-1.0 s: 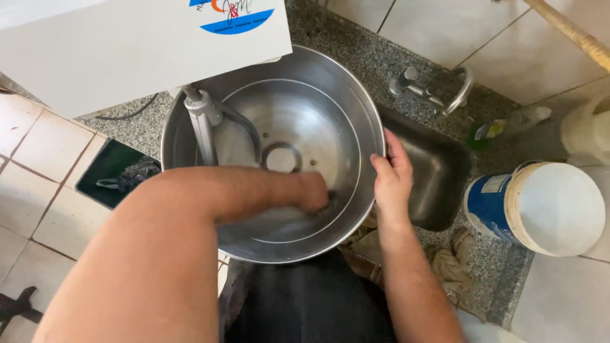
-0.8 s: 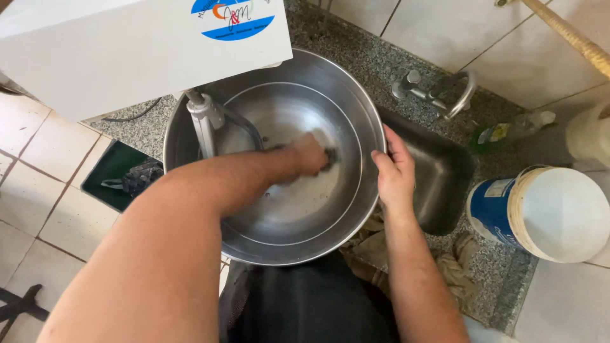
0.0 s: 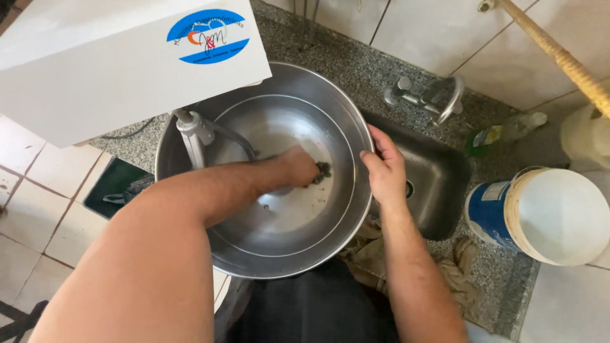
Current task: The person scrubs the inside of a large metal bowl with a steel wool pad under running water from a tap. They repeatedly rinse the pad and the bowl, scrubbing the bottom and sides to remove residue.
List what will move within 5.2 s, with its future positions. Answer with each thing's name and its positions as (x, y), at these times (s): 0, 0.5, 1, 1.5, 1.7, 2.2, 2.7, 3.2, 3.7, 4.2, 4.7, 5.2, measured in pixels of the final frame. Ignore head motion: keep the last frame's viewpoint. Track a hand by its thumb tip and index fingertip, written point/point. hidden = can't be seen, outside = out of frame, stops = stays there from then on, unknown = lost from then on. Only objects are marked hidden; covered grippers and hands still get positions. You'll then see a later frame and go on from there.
steel wool pad: (321, 171) (326, 210) (321, 189) (299, 202) (300, 200) (302, 206) (300, 195) (300, 195) (313, 182) (297, 193) (321, 160) (199, 197)
large steel mixer bowl: (266, 171) (265, 170) (266, 168) (267, 170) (269, 170) (268, 168) (267, 167) (269, 167) (267, 171) (267, 168) (278, 170) (299, 176)
left hand: (303, 174)/(297, 170) (321, 204)/(318, 202) (309, 190)/(307, 189) (279, 210)/(276, 205) (285, 205)/(280, 205) (291, 197)/(287, 193) (283, 193)/(278, 198) (287, 196)/(284, 195) (299, 182)/(293, 184) (279, 191)/(277, 191) (312, 169)/(312, 171) (183, 216)/(194, 202)
right hand: (361, 154)/(364, 126) (360, 145)/(360, 116) (328, 94)/(337, 88) (325, 90)/(336, 89) (322, 88)/(333, 86) (328, 91)/(338, 90) (336, 98)/(346, 98) (339, 99)/(346, 94) (339, 101)/(345, 96) (338, 98)/(345, 94) (342, 110)/(355, 106) (381, 111)/(386, 123)

